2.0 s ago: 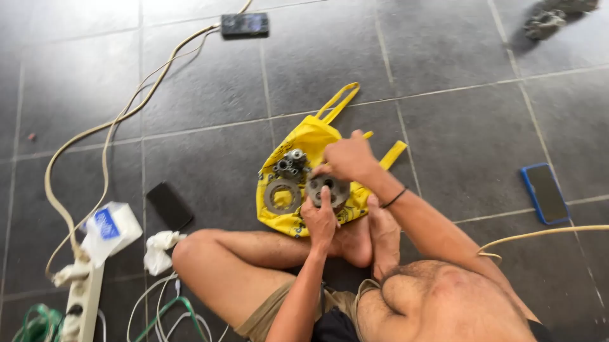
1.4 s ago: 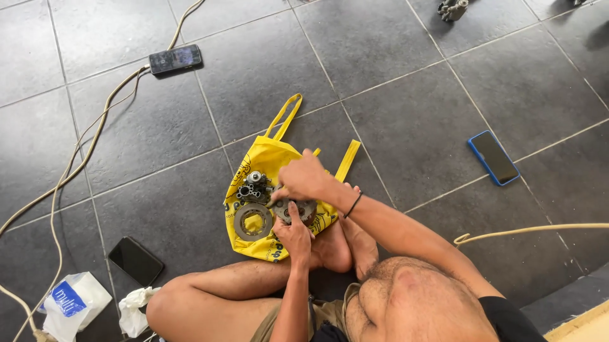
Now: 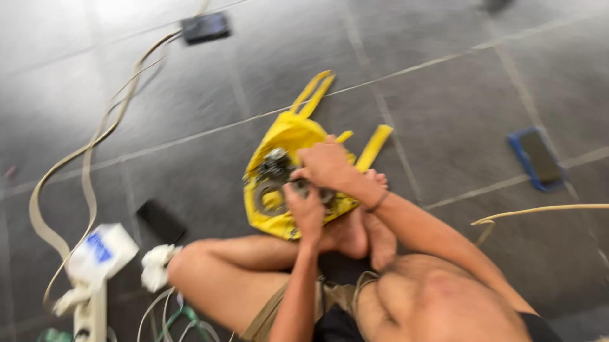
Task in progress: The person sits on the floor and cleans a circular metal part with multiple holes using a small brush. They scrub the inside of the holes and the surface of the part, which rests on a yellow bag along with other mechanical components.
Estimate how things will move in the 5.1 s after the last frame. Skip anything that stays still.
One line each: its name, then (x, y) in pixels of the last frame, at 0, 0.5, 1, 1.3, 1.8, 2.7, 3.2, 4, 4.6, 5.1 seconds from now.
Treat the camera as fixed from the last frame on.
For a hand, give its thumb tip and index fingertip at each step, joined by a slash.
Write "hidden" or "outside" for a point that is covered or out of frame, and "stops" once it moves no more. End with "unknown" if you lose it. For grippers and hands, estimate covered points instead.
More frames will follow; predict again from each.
left hand: (311, 184)/(301, 180) (295, 183)/(293, 188) (298, 187)/(294, 190) (297, 186)/(290, 188) (297, 187)/(289, 188) (300, 187)/(300, 191) stops

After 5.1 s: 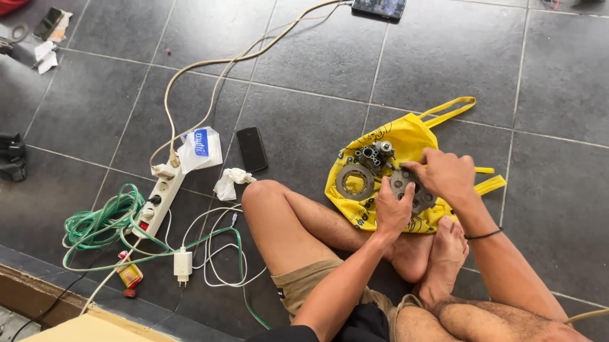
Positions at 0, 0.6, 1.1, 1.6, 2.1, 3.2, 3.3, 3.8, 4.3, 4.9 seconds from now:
round metal plate with holes: (413, 188) (420, 190) (419, 192) (419, 195) (427, 192) (433, 192) (434, 192) (441, 197) (432, 197) (436, 205)
small yellow-handled brush: (449, 168) (453, 168) (445, 169) (437, 174) (439, 174) (440, 173) (434, 176) (441, 178) (461, 172) (452, 185)
left hand: (410, 182)/(400, 186) (409, 183)/(400, 187) (408, 183)/(401, 187) (406, 180)/(401, 185) (405, 180)/(401, 185) (408, 182)/(401, 184) (404, 179)/(401, 181) (409, 184)/(403, 183) (400, 182)/(394, 191) (390, 172)/(399, 170)
right hand: (406, 161)/(424, 168) (411, 160)/(428, 168) (405, 163)/(420, 170) (396, 169)/(410, 175) (401, 167)/(414, 171) (402, 167)/(416, 174) (396, 173)/(410, 179) (400, 172)/(416, 176) (423, 160)/(436, 168) (449, 171)/(443, 195)

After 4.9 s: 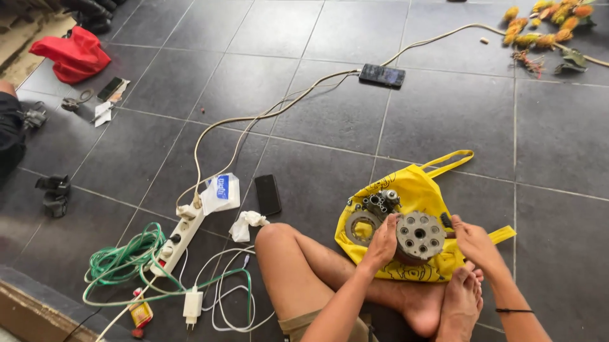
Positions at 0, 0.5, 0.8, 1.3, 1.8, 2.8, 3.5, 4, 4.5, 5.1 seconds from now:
round metal plate with holes: (420, 235) (445, 219) (445, 219) (445, 219) (445, 219) (430, 215) (443, 229) (420, 238) (409, 233) (406, 237)
small yellow-handled brush: (457, 231) (504, 260) (494, 267) (483, 267) (493, 279) (442, 222) (464, 240) (437, 245) (434, 244) (430, 241)
yellow tote bag: (400, 219) (400, 219) (400, 219) (405, 217) (409, 230) (403, 220) stops
rusty brown metal drum: (411, 256) (413, 244) (413, 244) (413, 244) (413, 244) (415, 253) (406, 253) (404, 254) hidden hidden
left hand: (392, 213)/(403, 214) (404, 292)/(407, 267) (400, 275)/(395, 273) (398, 275)/(395, 275) (403, 277)/(400, 284) (424, 283)/(401, 232) (381, 235)/(388, 239) (409, 259)/(387, 263) stops
right hand: (452, 216)/(449, 240) (486, 261)/(477, 242) (476, 266)/(469, 256) (461, 270)/(480, 276) (482, 284)/(480, 284) (424, 219)/(433, 212) (443, 235)/(445, 239) (422, 246)/(428, 237) (394, 245)/(410, 246) (390, 245)/(407, 248)

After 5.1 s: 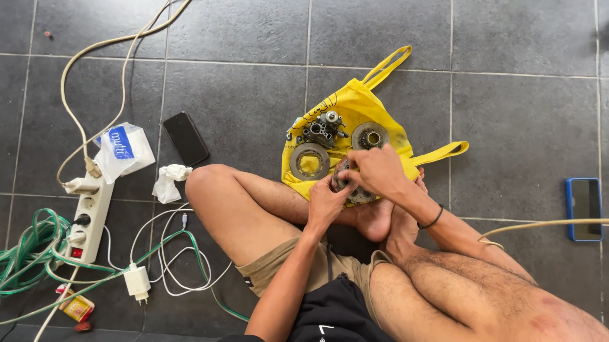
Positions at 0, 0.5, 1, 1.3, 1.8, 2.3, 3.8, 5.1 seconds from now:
round metal plate with holes: (356, 181) (360, 181) (364, 180) (366, 174) (357, 170) stops
small yellow-handled brush: (377, 159) (378, 155) (383, 151) (396, 130) (384, 127) stops
thin yellow stick tool: hidden hidden hidden hidden hidden hidden (374, 149) (355, 170)
left hand: (355, 183)/(335, 193) (356, 183)/(334, 194) (356, 183)/(334, 194) (355, 183)/(335, 195) (351, 187)/(338, 199) (350, 187)/(337, 200) (359, 196)/(343, 191) (358, 188)/(342, 196)
right hand: (338, 173)/(355, 171) (338, 169)/(354, 165) (344, 160)/(362, 157) (359, 130)/(375, 132) (331, 152)/(339, 151) (337, 144)/(338, 141) (386, 159)/(388, 155) (360, 175)/(363, 174)

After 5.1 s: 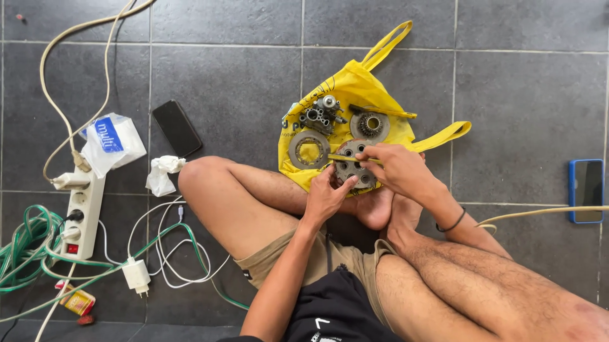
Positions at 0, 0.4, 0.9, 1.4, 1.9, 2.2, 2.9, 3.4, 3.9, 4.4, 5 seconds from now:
thin yellow stick tool: (354, 159) (362, 156) (361, 165) (369, 170) (362, 171) (358, 168) (374, 146) (388, 167) (398, 173) (388, 165) (376, 132)
left hand: (357, 177)/(341, 185) (359, 177)/(342, 184) (358, 173)/(343, 181) (357, 174)/(343, 179) (359, 175)/(344, 179) (358, 175)/(341, 168) (358, 174)/(344, 181) (360, 171)/(345, 178) (360, 170)/(347, 177) (360, 170)/(345, 177) (357, 176)/(334, 171)
right hand: (359, 163)/(362, 162) (370, 159)/(370, 159) (367, 168)/(370, 166) (378, 174)/(376, 173) (368, 174)/(369, 173) (364, 171)/(365, 171) (383, 154)/(384, 153) (397, 177)/(399, 173) (409, 183)/(411, 181) (403, 177)/(403, 175) (376, 129)/(373, 126)

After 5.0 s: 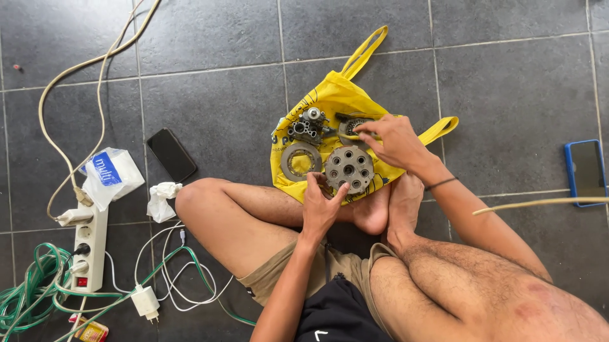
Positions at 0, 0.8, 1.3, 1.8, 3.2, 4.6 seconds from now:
small yellow-handled brush: (366, 119) (380, 116) (375, 172) (376, 173) (363, 164) (363, 162)
left hand: (348, 183)/(325, 180) (374, 180)/(327, 144) (374, 189)/(337, 142) (372, 184)/(336, 142) stops
right hand: (361, 135)/(358, 132) (377, 118)/(386, 118) (379, 187)/(371, 169) (381, 188)/(369, 169) (365, 174)/(351, 156) (364, 172)/(351, 155)

